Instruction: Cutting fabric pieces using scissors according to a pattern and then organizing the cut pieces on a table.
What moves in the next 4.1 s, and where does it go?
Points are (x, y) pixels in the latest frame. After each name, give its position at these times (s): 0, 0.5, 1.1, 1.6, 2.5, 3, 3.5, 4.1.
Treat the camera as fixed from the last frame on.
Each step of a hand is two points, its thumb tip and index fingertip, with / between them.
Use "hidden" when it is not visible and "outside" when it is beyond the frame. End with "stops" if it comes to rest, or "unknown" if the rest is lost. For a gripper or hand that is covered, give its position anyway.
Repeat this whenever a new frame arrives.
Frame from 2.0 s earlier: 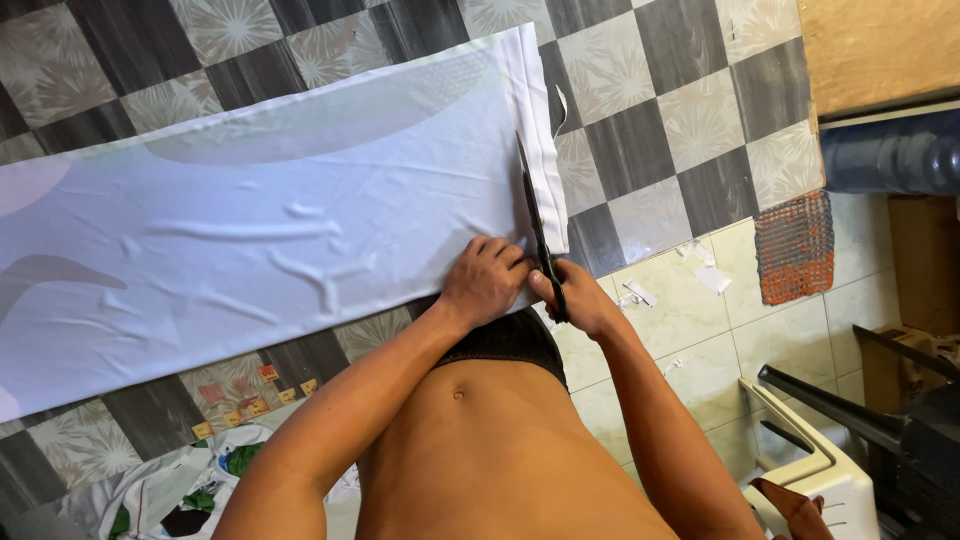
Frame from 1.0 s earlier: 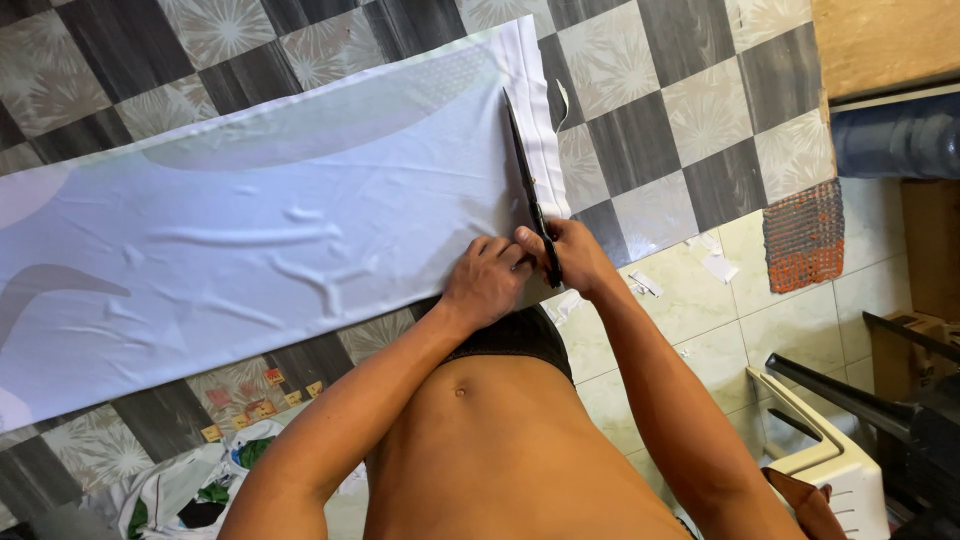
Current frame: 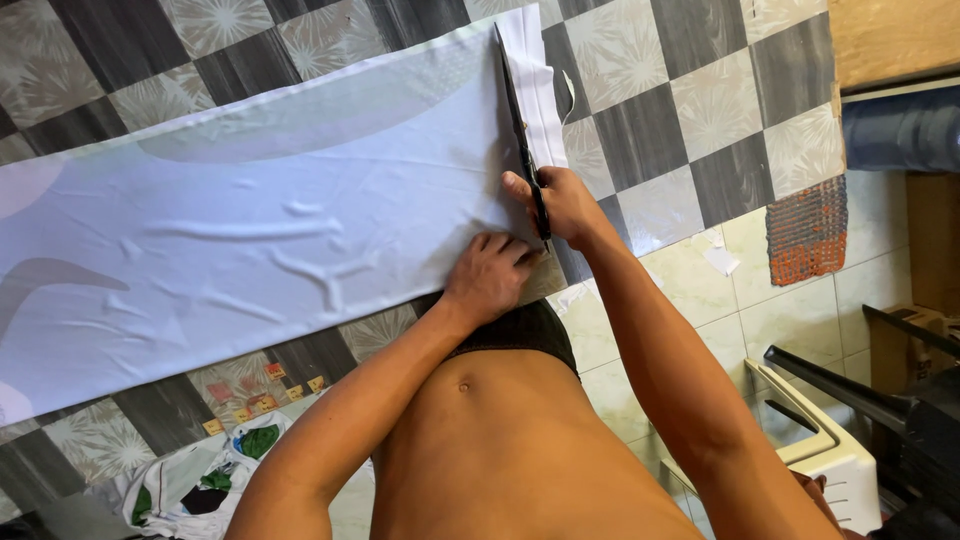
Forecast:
large black scissors: (523, 145) (519, 122) (526, 115) (654, 150) (601, 182) (639, 63) (615, 38) (605, 38)
wide white fabric strip: (537, 98) (537, 98) (537, 98) (688, 129) (660, 133) stops
left hand: (525, 269)/(525, 273) (527, 268)/(525, 270) (534, 268)/(532, 262) (586, 212)/(590, 166) (317, 285)/(261, 267) (360, 309)/(302, 312) (453, 274)/(400, 294) (451, 259)/(402, 289)
right hand: (501, 177)/(535, 204) (500, 150)/(533, 181) (512, 144)/(542, 172) (643, 170)/(640, 206) (602, 227)/(615, 225) (684, 94)/(698, 78) (668, 58)/(673, 29) (664, 59)/(669, 30)

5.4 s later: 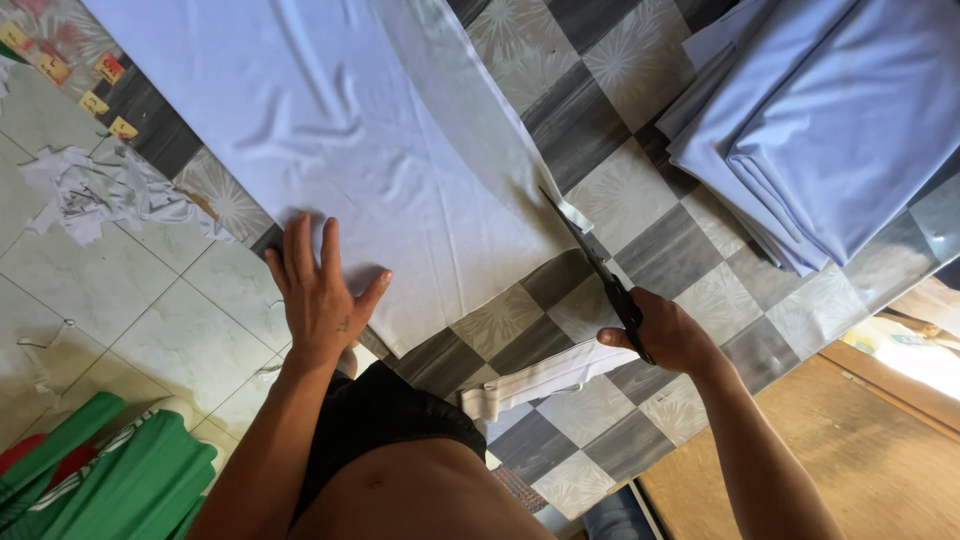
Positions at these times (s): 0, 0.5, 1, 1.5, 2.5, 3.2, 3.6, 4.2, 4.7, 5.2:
large black scissors: (602, 273) (592, 253) (585, 241) (580, 232) (572, 206) (566, 191) (559, 184) (556, 170) (542, 159) (528, 143)
right hand: (595, 331)/(630, 323) (583, 322)/(628, 314) (574, 308)/(618, 303) (568, 300)/(607, 296) (559, 269)/(599, 267) (554, 263)/(596, 260) (548, 255)/(591, 251) (542, 238)/(594, 239) (521, 226)/(576, 227) (502, 213)/(564, 211)

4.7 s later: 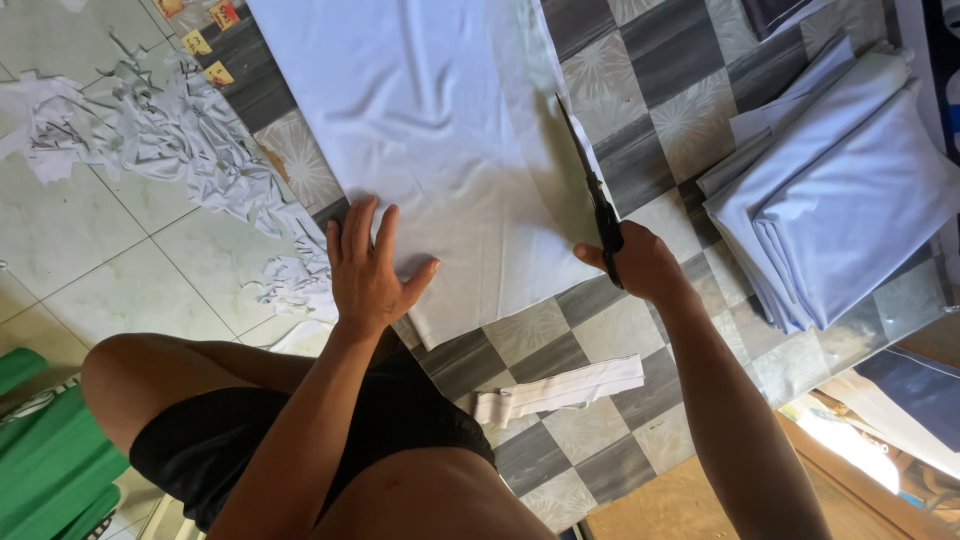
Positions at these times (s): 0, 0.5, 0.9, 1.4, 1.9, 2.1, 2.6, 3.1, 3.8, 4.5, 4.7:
large black scissors: (595, 192) (592, 175) (589, 163) (581, 143) (579, 129) (583, 122) (575, 108) (563, 88) (552, 63) (547, 42) (550, 36)
left hand: (438, 260)/(396, 210) (438, 260)/(396, 209) (438, 260)/(395, 210) (436, 260)/(395, 210) (437, 259)/(394, 209) (436, 260)/(394, 209) (437, 260)/(396, 210) (436, 260)/(395, 209) (415, 231)/(368, 179) (334, 84)/(265, 36) (332, 85)/(264, 37)
right hand: (568, 247)/(610, 258) (559, 232)/(606, 241) (556, 222)/(606, 231) (541, 205)/(593, 206) (549, 192)/(604, 189) (554, 189)/(608, 191) (548, 174)/(604, 172) (530, 150)/(587, 154) (507, 128)/(565, 137) (505, 108)/(566, 121) (515, 101)/(571, 113)

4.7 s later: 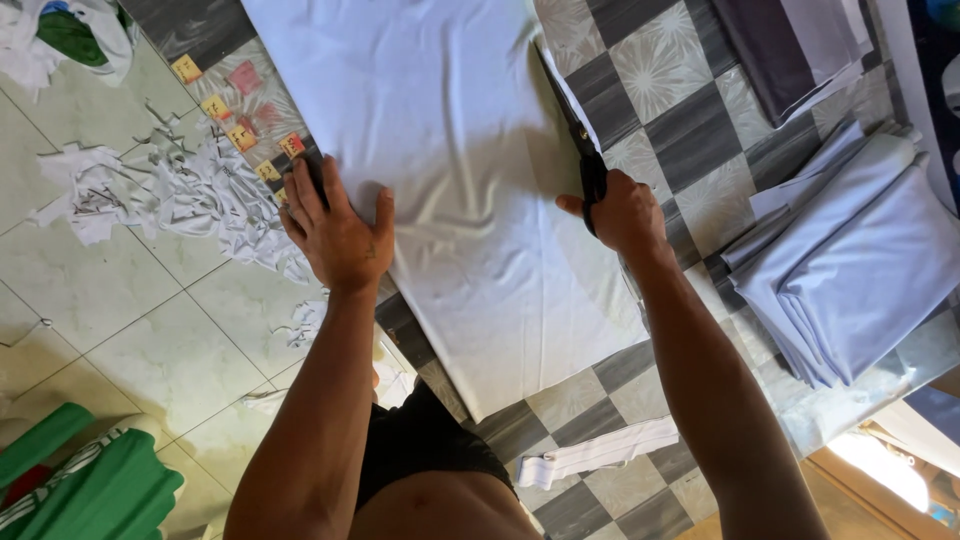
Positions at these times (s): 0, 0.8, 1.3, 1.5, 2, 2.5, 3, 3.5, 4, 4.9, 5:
large black scissors: (582, 138) (570, 108) (564, 95) (563, 91) (563, 78) (558, 63) (553, 47) (549, 34) (546, 41) (634, 198) (577, 206)
left hand: (386, 194)/(327, 160) (387, 196)/(328, 160) (387, 194)/(329, 160) (387, 195)/(329, 160) (387, 194)/(328, 159) (388, 195)/(329, 158) (387, 193)/(328, 157) (383, 190)/(325, 156) (383, 190)/(326, 157) (91, 129)/(82, 93) (37, 20)/outside
right hand: (552, 198)/(602, 201) (535, 169)/(590, 176) (537, 153)/(577, 177) (524, 151)/(578, 160) (536, 145)/(590, 144) (530, 132)/(586, 128) (527, 113)/(582, 106) (521, 98)/(573, 90) (515, 69)/(547, 106) (586, 208)/(608, 258) (546, 226)/(543, 251)

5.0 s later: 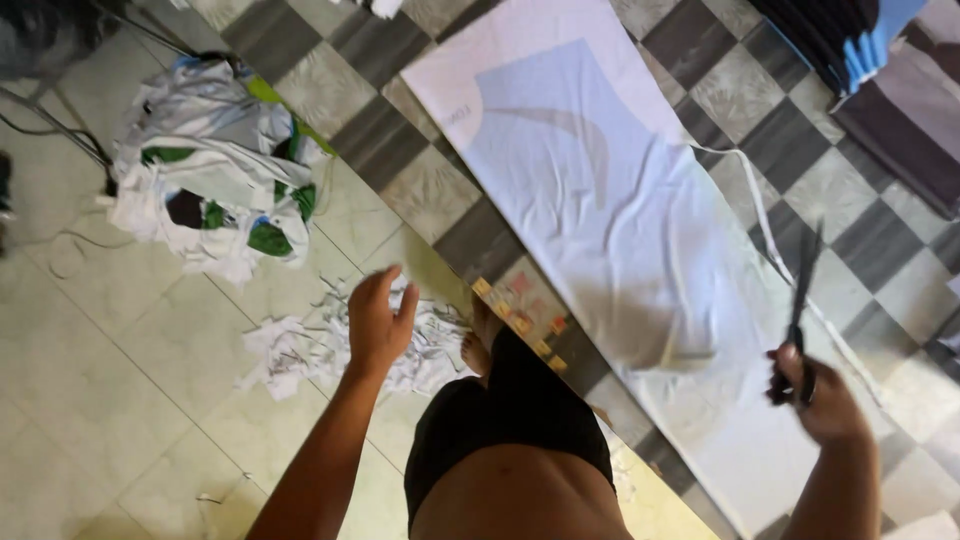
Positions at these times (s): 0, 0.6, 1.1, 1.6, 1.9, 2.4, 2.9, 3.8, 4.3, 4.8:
large black scissors: (798, 322) (488, 258) (409, 221) (398, 189) (400, 185) (404, 187) (409, 189) (434, 211) (439, 194) (441, 190)
left hand: (415, 287)/(403, 268) (440, 88)/(452, 51) (437, 87)/(453, 51) (434, 97)/(450, 50) (434, 97)/(449, 53) (434, 97)/(450, 51) (434, 98)/(451, 53) (435, 103)/(451, 51) (436, 112)/(452, 50) (436, 113)/(452, 50)
right hand: (779, 346)/(766, 363) (488, 284)/(484, 307) (384, 230)/(376, 260) (358, 179)/(357, 208) (359, 174)/(356, 204) (367, 184)/(359, 211) (372, 189)/(369, 219) (400, 223)/(403, 252) (407, 202)/(408, 235) (411, 200)/(412, 235)

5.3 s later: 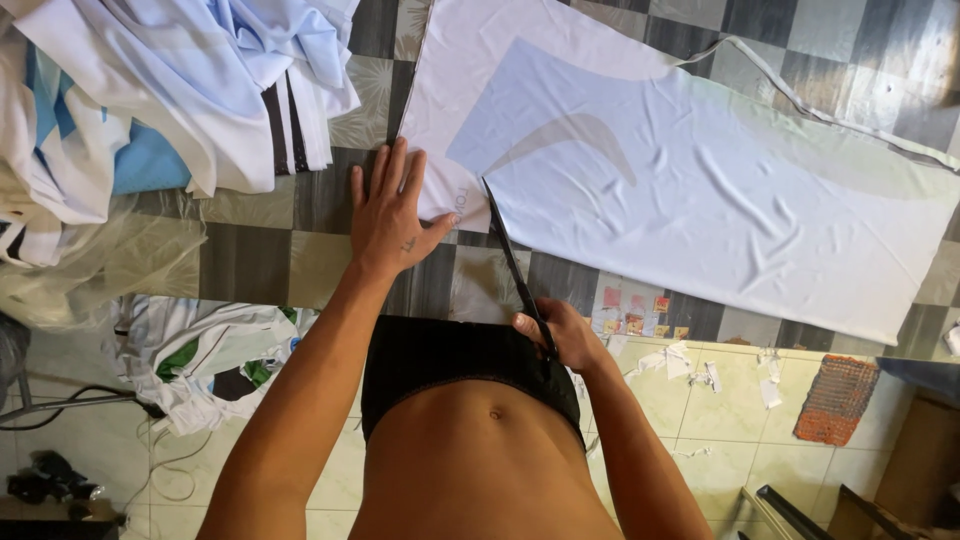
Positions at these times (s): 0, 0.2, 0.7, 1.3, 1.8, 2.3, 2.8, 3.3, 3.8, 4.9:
large black scissors: (519, 280) (522, 278) (521, 260) (522, 248) (526, 247) (521, 232) (528, 228) (527, 211) (531, 194) (511, 183)
left hand: (453, 220)/(422, 152) (454, 220)/(420, 151) (454, 222)/(419, 152) (454, 221)/(419, 151) (457, 220)/(415, 150) (457, 220)/(414, 149) (456, 222)/(415, 150) (456, 222)/(415, 148) (457, 221)/(416, 147) (463, 224)/(395, 136)
right hand: (510, 317)/(528, 333) (516, 316)/(534, 329) (520, 300)/(538, 315) (519, 287)/(540, 305) (526, 286)/(551, 299) (527, 276)/(554, 288) (539, 273)/(569, 279) (542, 255)/(573, 255) (552, 241)/(583, 233) (528, 221)/(561, 213)

